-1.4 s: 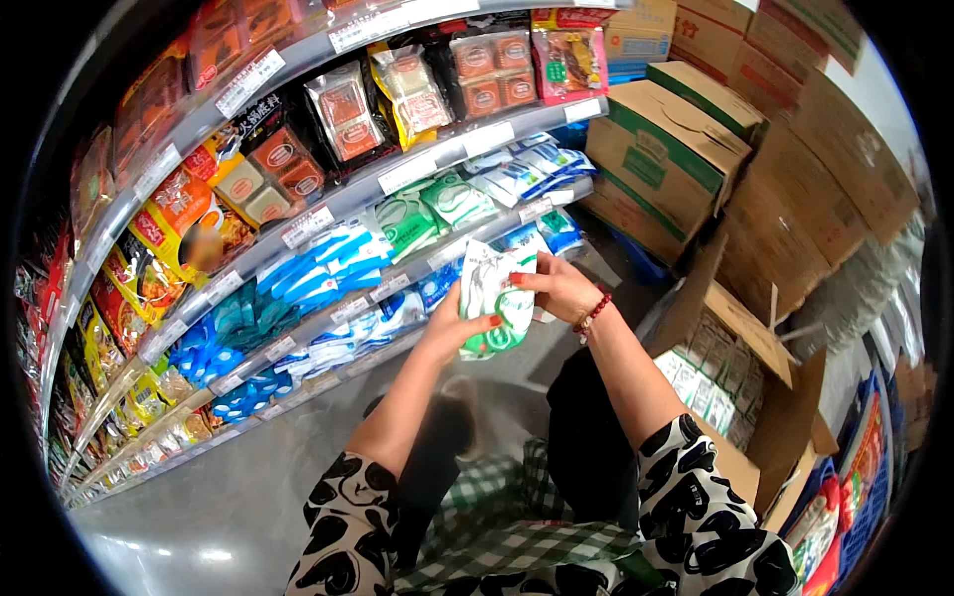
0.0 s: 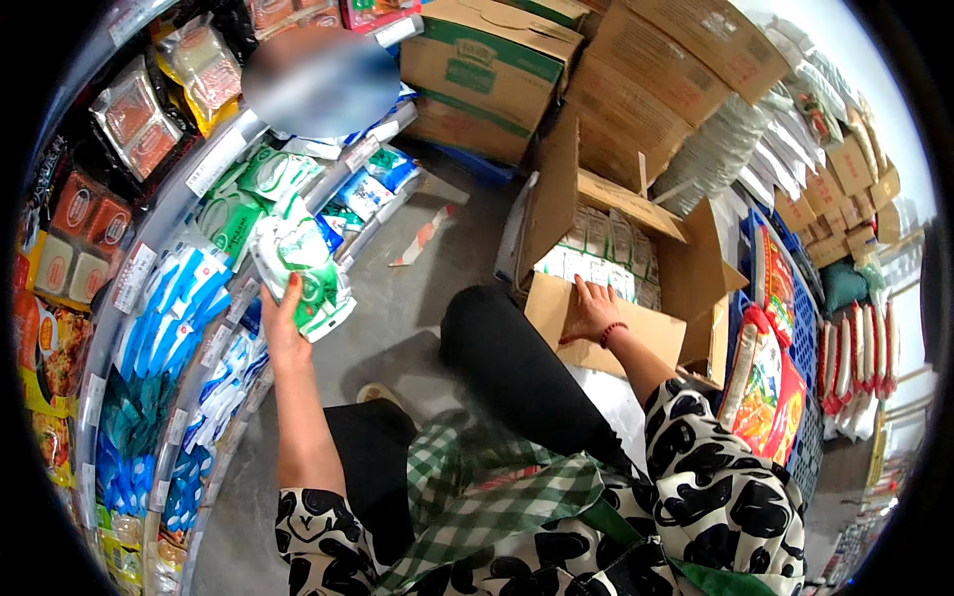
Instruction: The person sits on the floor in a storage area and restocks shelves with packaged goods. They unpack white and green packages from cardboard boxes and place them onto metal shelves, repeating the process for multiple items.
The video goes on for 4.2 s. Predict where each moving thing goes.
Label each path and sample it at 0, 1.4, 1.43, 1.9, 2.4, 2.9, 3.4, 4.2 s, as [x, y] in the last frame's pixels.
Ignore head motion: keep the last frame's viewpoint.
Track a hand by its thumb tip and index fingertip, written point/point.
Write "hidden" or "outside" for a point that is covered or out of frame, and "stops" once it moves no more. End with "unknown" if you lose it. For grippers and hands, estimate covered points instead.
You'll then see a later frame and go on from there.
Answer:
white and green packet: [295, 271] [289, 276] [288, 278] [289, 275] [325, 224] [304, 219] [303, 315] [223, 218]
white and green packet: [304, 274] [308, 268] [308, 270] [308, 268] [342, 236] [323, 221] [386, 280] [284, 209]
left hand: [295, 275]/[286, 261] [300, 272]/[290, 263] [299, 272]/[289, 264] [296, 271]/[289, 264] [331, 245]/[325, 238] [314, 239]/[291, 221] [310, 301]/[297, 288] [244, 223]/[206, 222]
right hand: [564, 343]/[580, 277] [578, 395]/[578, 396] [577, 394]/[577, 395] [564, 374]/[565, 378] [548, 352]/[552, 359] [561, 271]/[554, 285] [397, 251]/[372, 258] [290, 201]/[285, 200]

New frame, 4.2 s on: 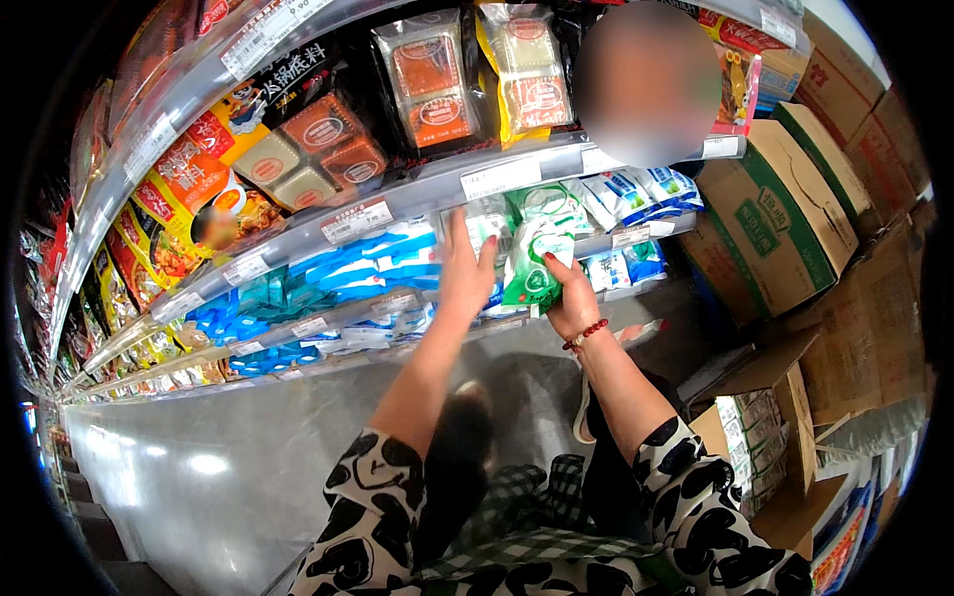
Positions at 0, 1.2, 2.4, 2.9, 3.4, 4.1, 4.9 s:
white and green packet: [540, 256] [523, 291] [505, 269] [513, 287] [511, 298] [534, 302] [573, 263]
left hand: [495, 241]/[458, 210] [510, 270]/[504, 262] [513, 282]/[507, 266] [501, 279]/[505, 278] [498, 276]/[496, 267] [524, 308]/[516, 288] [512, 280]/[494, 258]
right hand: [550, 256]/[544, 246] [538, 284]/[528, 279] [532, 291]/[520, 291] [529, 297]/[529, 292] [531, 294]/[521, 291] [551, 266]/[544, 267] [596, 261]/[595, 253]

